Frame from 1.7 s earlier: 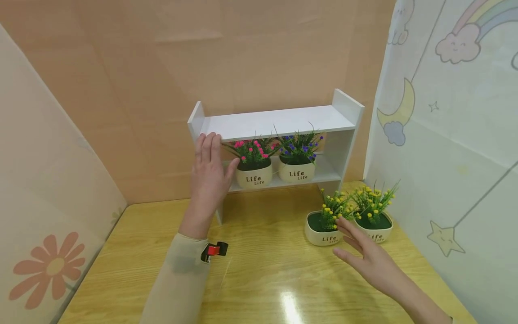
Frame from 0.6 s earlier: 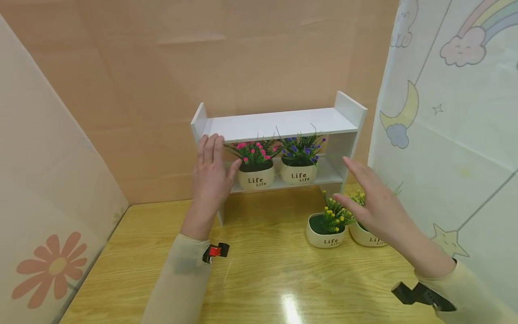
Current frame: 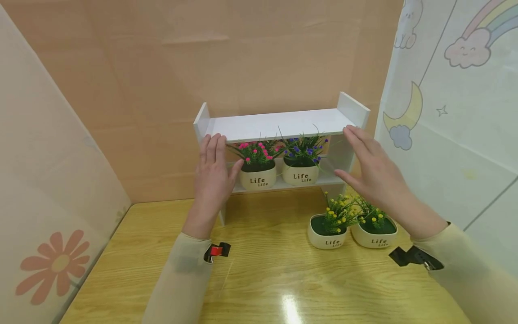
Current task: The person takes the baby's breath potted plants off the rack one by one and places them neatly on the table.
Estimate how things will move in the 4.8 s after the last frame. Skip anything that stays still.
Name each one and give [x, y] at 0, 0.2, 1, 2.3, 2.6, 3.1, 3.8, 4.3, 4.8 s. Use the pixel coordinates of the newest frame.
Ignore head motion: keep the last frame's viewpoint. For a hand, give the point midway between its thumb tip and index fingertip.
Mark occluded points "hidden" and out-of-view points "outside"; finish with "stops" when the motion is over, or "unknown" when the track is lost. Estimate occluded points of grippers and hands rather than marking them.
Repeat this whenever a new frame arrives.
left hand: [235, 149] [235, 148] [235, 148] [241, 161] [248, 174] [252, 188] [250, 193] [250, 178] [254, 170]
right hand: [346, 151] [346, 145] [342, 141] [338, 144] stops

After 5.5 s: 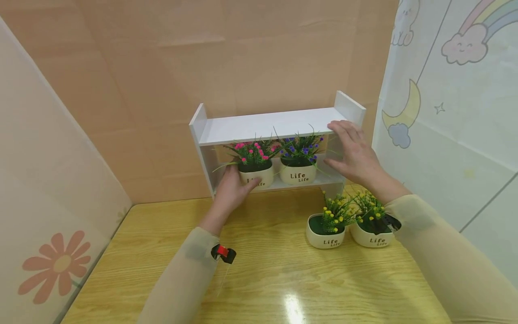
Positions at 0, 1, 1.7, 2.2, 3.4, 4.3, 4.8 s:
pink flower plant in cream pot: [255, 167] [254, 169] [248, 177] [244, 184] [238, 211] [260, 228] [271, 226]
left hand: [254, 168] [254, 170] [248, 180] [243, 186] [239, 211] [260, 234] [275, 230]

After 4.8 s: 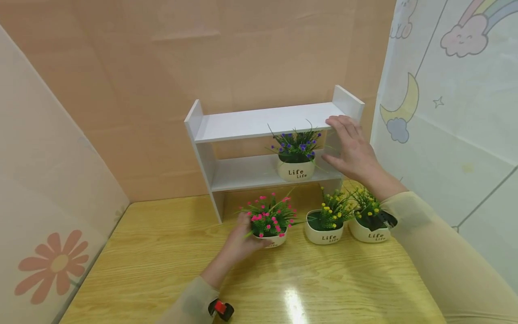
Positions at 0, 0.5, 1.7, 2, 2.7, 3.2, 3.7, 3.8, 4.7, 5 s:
left hand: [273, 227] [276, 229] [269, 227] [265, 226] [259, 214] [262, 199] [270, 179] [272, 176] [284, 159] [289, 156]

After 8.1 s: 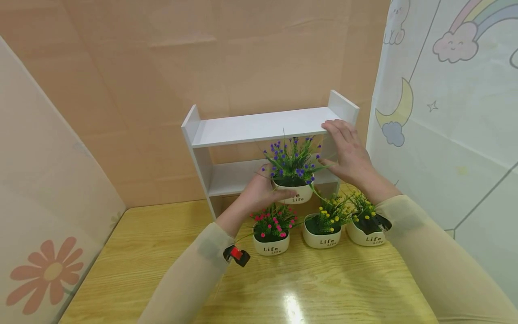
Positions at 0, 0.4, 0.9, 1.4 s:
purple flower plant in cream pot: [292, 178] [291, 184] [291, 189] [279, 191]
left hand: [293, 177] [295, 182] [292, 191] [285, 191]

